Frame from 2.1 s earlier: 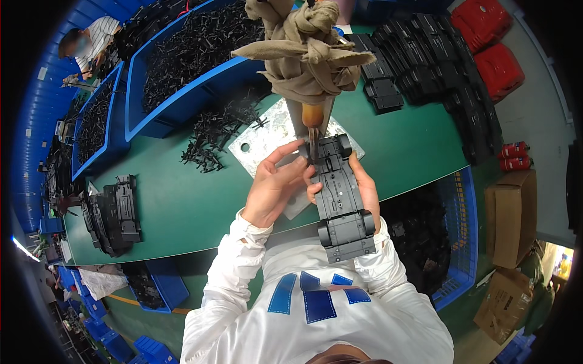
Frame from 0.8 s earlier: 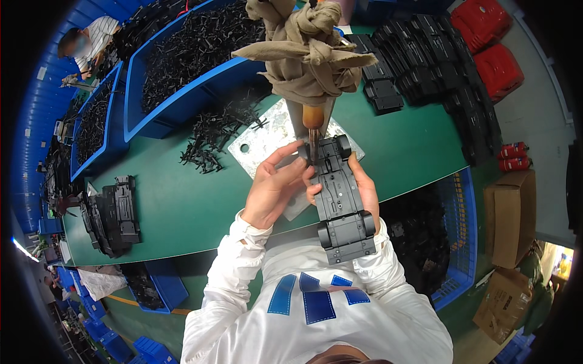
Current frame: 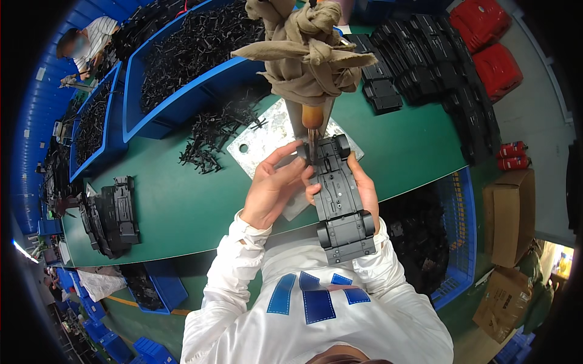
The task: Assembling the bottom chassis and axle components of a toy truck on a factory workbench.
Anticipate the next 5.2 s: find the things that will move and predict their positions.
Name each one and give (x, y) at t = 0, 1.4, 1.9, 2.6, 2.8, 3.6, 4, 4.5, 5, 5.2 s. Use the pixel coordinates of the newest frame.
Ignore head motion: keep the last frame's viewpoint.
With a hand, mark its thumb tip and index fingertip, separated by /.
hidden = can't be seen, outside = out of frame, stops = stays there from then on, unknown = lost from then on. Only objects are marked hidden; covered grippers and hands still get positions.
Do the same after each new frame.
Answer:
black plastic toy truck chassis: (338, 195) (338, 195) (338, 195) (334, 199) (343, 208) (331, 229) (306, 231) (285, 225) (298, 230) (310, 236)
left hand: (299, 160)/(302, 143) (299, 162)/(303, 143) (300, 161)/(303, 144) (298, 165)/(299, 152) (307, 178)/(306, 164) (284, 208)/(286, 184) (254, 216)/(255, 191) (234, 216)/(235, 189) (246, 220)/(246, 196) (264, 222)/(261, 199)
right hand: (352, 152)/(320, 149) (352, 152)/(319, 150) (352, 152)/(320, 149) (347, 157)/(317, 155) (355, 165)/(325, 164) (337, 184)/(308, 182) (318, 182)/(289, 183) (302, 177)/(274, 177) (311, 181)/(282, 184) (323, 191)/(291, 193)

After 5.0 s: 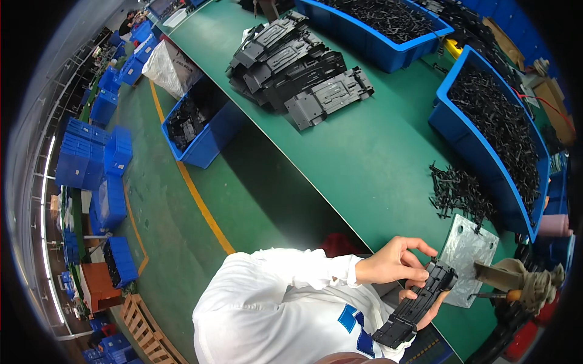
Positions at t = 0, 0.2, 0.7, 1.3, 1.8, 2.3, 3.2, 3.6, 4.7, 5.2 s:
black plastic toy truck chassis: (419, 307) (415, 315) (417, 319) (432, 315) (435, 313) (438, 310) (439, 306) stops
left hand: (425, 274)/(433, 257) (425, 286)/(432, 269) (432, 292)/(433, 273) (450, 282)/(452, 270) (457, 281)/(457, 269) (460, 278)/(459, 267) (461, 273)/(464, 263) stops
right hand: (448, 289)/(436, 269) (444, 301)/(431, 278) (444, 303)/(437, 287) (458, 299)/(454, 282) (462, 299)/(458, 281) (464, 298)/(460, 279) (466, 294)/(463, 275) unknown

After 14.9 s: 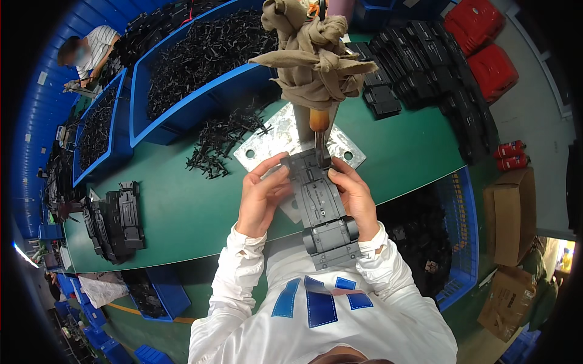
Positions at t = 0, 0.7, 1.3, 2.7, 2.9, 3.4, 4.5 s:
black plastic toy truck chassis: (320, 204) (321, 207) (331, 253) (328, 335) (342, 336) (347, 327) (314, 255)
right hand: (333, 169)/(330, 159) (333, 173)/(330, 162) (348, 227)/(351, 202) (368, 327)/(400, 274) (379, 323)/(410, 272) (382, 319)/(416, 265) (335, 232)/(343, 199)

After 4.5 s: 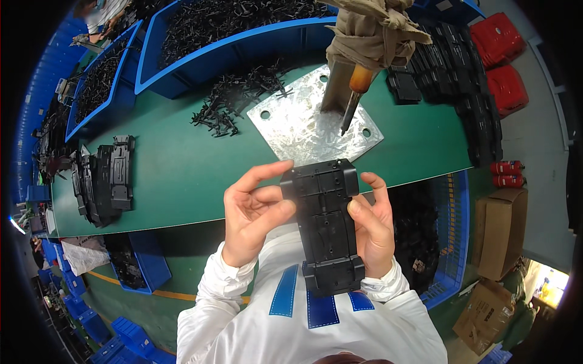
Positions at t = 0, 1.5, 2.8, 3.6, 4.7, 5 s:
black plastic toy truck chassis: (327, 227) (339, 309) (341, 229) (325, 221) (128, 146) (120, 158)
left hand: (289, 205)/(286, 162) (297, 325)/(276, 298) (296, 207)/(291, 161) (310, 224)/(308, 185) (151, 149)/(134, 156) (135, 152)/(124, 164)
right hand: (352, 204)/(360, 173) (373, 301)/(417, 241) (357, 207)/(365, 175) (349, 196)/(358, 170) (346, 187)/(347, 179) (388, 156)/(390, 151)

